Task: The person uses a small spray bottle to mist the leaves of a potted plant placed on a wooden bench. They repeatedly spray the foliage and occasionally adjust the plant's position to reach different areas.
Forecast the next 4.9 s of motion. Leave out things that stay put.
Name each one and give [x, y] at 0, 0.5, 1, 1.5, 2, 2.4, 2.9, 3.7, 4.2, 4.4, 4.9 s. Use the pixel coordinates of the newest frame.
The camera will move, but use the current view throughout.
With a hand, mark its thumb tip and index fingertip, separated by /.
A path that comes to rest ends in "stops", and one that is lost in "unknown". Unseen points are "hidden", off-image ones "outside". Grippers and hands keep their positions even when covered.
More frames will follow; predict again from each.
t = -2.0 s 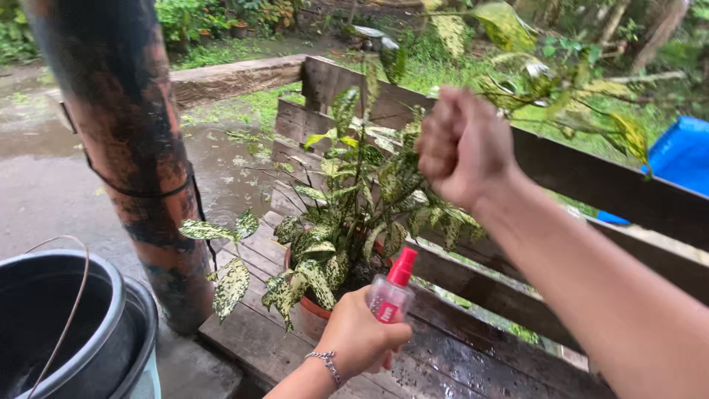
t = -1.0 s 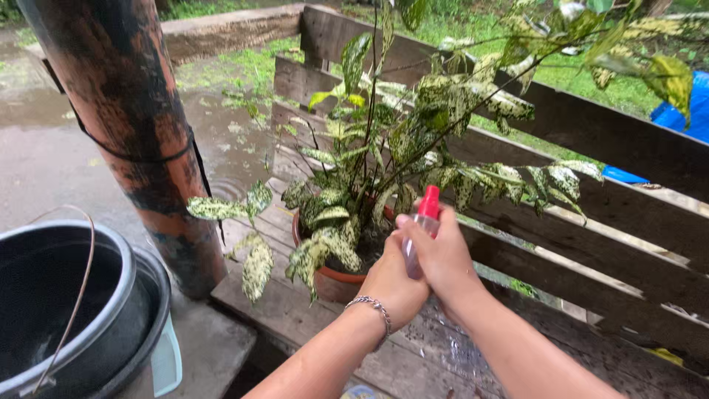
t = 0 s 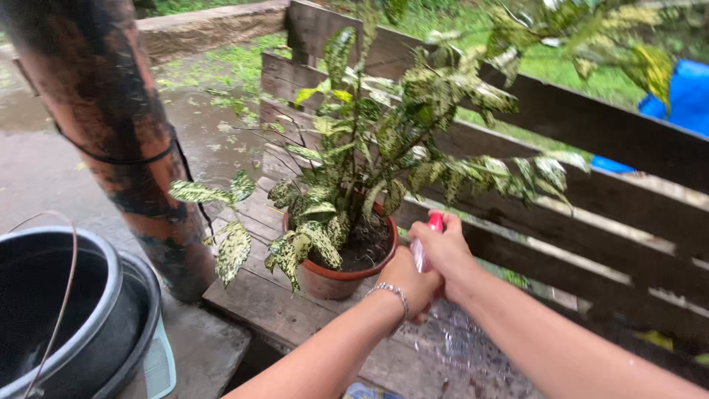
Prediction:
small clear spray bottle with red nozzle: [424, 246] [432, 281] [442, 231] [441, 230] [460, 261] [454, 285] [445, 279] [442, 264] [425, 200] [421, 202] [414, 213]
speckled plant in a terracotta-colored pot: [352, 177] [352, 177] [352, 177] [352, 177] [352, 177] [341, 160] [335, 158] [354, 176] stops
left hand: [444, 275]/[421, 268] [451, 306]/[434, 296] [461, 259]/[431, 237] [457, 253]/[437, 246] [457, 254]/[450, 256] [404, 183]/[392, 200] [397, 193]/[400, 198] [408, 231]/[410, 245] [389, 207]/[404, 231] [384, 207]/[401, 229] [381, 235]/[407, 257]
right hand: [413, 233]/[435, 215] [413, 272]/[442, 244] [419, 226]/[455, 197] [426, 221]/[455, 201] [473, 220]/[462, 232] [450, 254]/[480, 254] [438, 247]/[459, 243] [430, 241]/[455, 215] [412, 195]/[443, 167] [408, 196]/[436, 169] [400, 212]/[430, 177]

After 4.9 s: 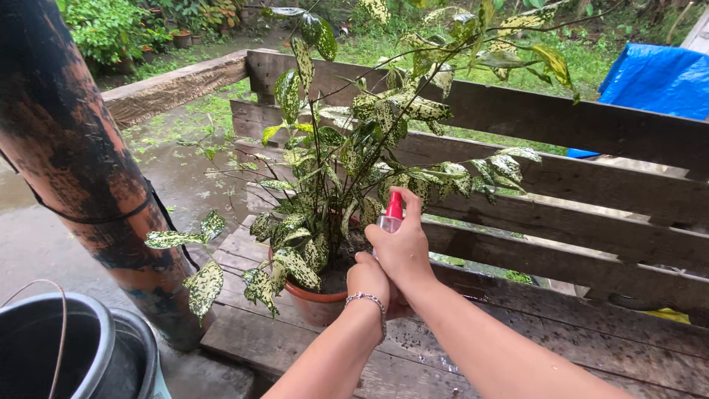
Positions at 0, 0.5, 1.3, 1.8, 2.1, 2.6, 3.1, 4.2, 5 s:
small clear spray bottle with red nozzle: [389, 227] [384, 212] [419, 180] [384, 178] [325, 207] [323, 202] [341, 158] [285, 193] [238, 202]
left hand: [363, 254]/[392, 271] [350, 241]/[381, 255] [400, 208]/[437, 222] [392, 193]/[427, 193] [347, 219]/[371, 214] [341, 218]/[364, 207] [352, 177]/[382, 179] [205, 125]/[258, 142] [222, 147]/[266, 181]
right hand: [373, 229]/[396, 191] [366, 215]/[390, 174] [399, 185]/[425, 129] [368, 203]/[363, 119] [326, 233]/[286, 159] [317, 227]/[290, 165] [326, 178]/[302, 107] [259, 217]/[265, 196] [222, 229]/[253, 205]

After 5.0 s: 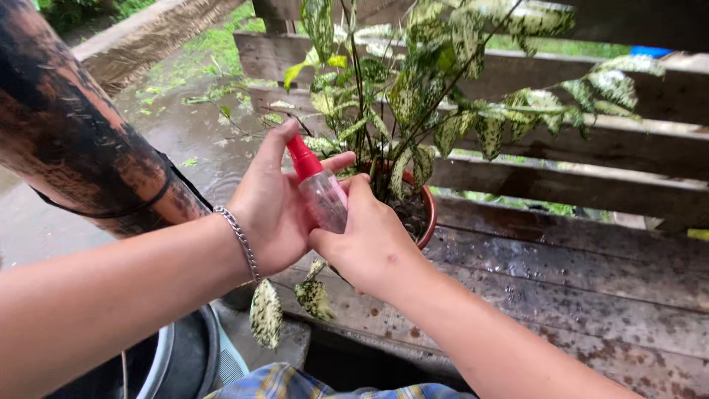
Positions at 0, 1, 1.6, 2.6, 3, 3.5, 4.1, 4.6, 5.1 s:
small clear spray bottle with red nozzle: [323, 194] [308, 166] [302, 128] [385, 176] [366, 182] [364, 176] [379, 200] [405, 233] [424, 245]
left hand: [294, 122]/[353, 161] [278, 88]/[320, 145] [272, 52]/[304, 111] [354, 67]/[430, 165] [312, 84]/[376, 166] [310, 78]/[367, 152] [303, 120]/[371, 197] [347, 169]/[399, 224] [360, 188]/[430, 220]
right hand: [312, 233]/[339, 192] [289, 206]/[303, 164] [280, 170]/[275, 142] [370, 188]/[365, 201] [375, 207]/[371, 219] [373, 197]/[361, 207] [383, 223]/[385, 232] [410, 257]/[399, 266] [432, 270]/[419, 274]

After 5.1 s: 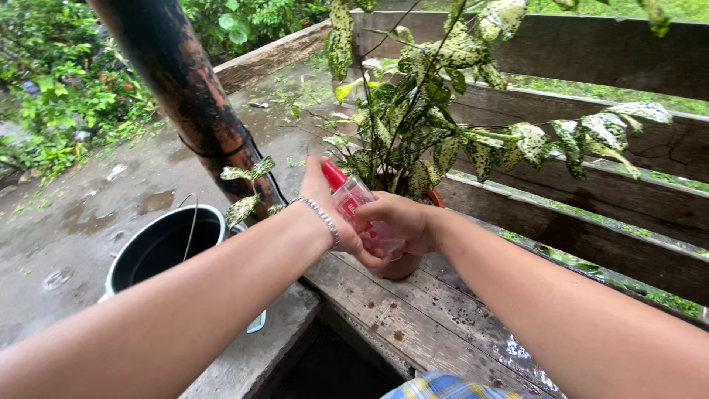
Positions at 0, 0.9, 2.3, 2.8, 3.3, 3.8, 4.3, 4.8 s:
small clear spray bottle with red nozzle: [359, 208] [391, 259] [457, 110] [425, 136] [408, 128] [403, 120] [404, 123] [396, 111]
left hand: [316, 156]/[374, 195] [355, 198]/[403, 236] [511, 116]/[478, 106] [468, 115]/[463, 112] [427, 98]/[434, 102] [433, 97]/[431, 105] [446, 104]/[427, 110] [433, 97]/[429, 100]
right hand: [357, 225]/[351, 229] [388, 281]/[376, 278] [433, 118]/[439, 73] [409, 137]/[402, 95] [384, 127]/[375, 96] [384, 127]/[379, 96] [390, 127]/[380, 91] [376, 123]/[368, 83]

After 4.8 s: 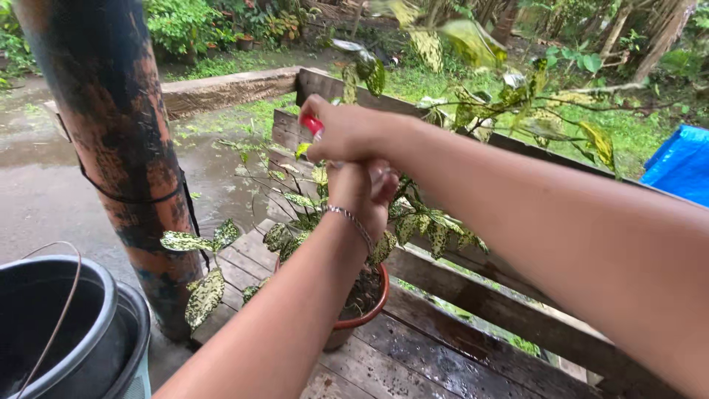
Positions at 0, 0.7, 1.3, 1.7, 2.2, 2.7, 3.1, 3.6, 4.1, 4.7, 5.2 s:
small clear spray bottle with red nozzle: [335, 150] [346, 209] [355, 230] [376, 231] [381, 259] [447, 306] [476, 340] [423, 326] [365, 279] [417, 289] [435, 309]
left hand: [371, 146]/[367, 147] [390, 216]/[368, 206] [382, 248]/[377, 236] [406, 269]/[392, 235] [407, 288]/[393, 256] [472, 346]/[456, 303] [501, 385]/[493, 340] [440, 365]/[433, 314] [383, 303]/[374, 284] [420, 323]/[417, 279] [404, 331]/[429, 284]
right hand: [314, 156]/[310, 117] [327, 207]/[328, 169] [333, 241]/[342, 184] [352, 237]/[374, 192] [356, 255]/[373, 213] [423, 287]/[445, 260] [453, 320]/[482, 296] [463, 296]/[463, 294] [461, 358]/[467, 364] [441, 300]/[413, 310] [461, 284]/[459, 319]

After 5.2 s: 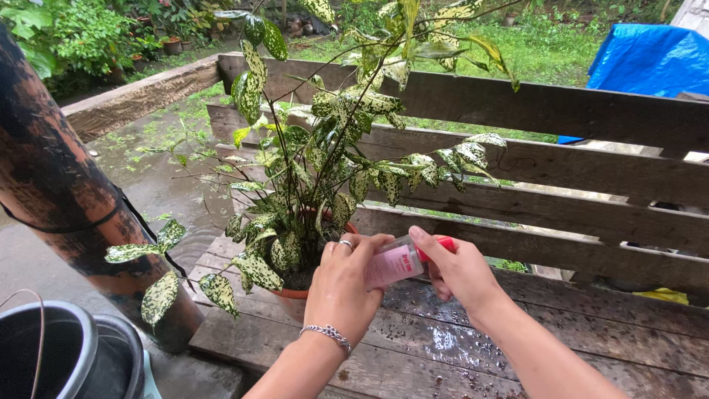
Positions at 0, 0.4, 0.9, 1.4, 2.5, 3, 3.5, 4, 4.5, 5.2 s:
small clear spray bottle with red nozzle: [399, 262] [354, 261] [379, 271] [392, 258] [358, 264] [380, 252] [401, 227] [388, 201] [375, 250] [496, 356]
left hand: [376, 291]/[386, 241] [372, 294]/[356, 271] [388, 266]/[381, 278] [434, 292]/[431, 290] [386, 284]/[385, 298] [403, 279]/[399, 291] [426, 268]/[413, 272] [418, 236]/[406, 248] [404, 288]/[391, 294] [402, 304]/[403, 309]
right hand: [416, 232]/[424, 264] [448, 216]/[451, 238] [371, 233]/[386, 211] [370, 261]/[384, 223] [345, 273]/[356, 234] [362, 252]/[385, 216] [384, 223]/[415, 190] [366, 198]/[395, 157] [354, 246]/[385, 203] [488, 349]/[500, 347]

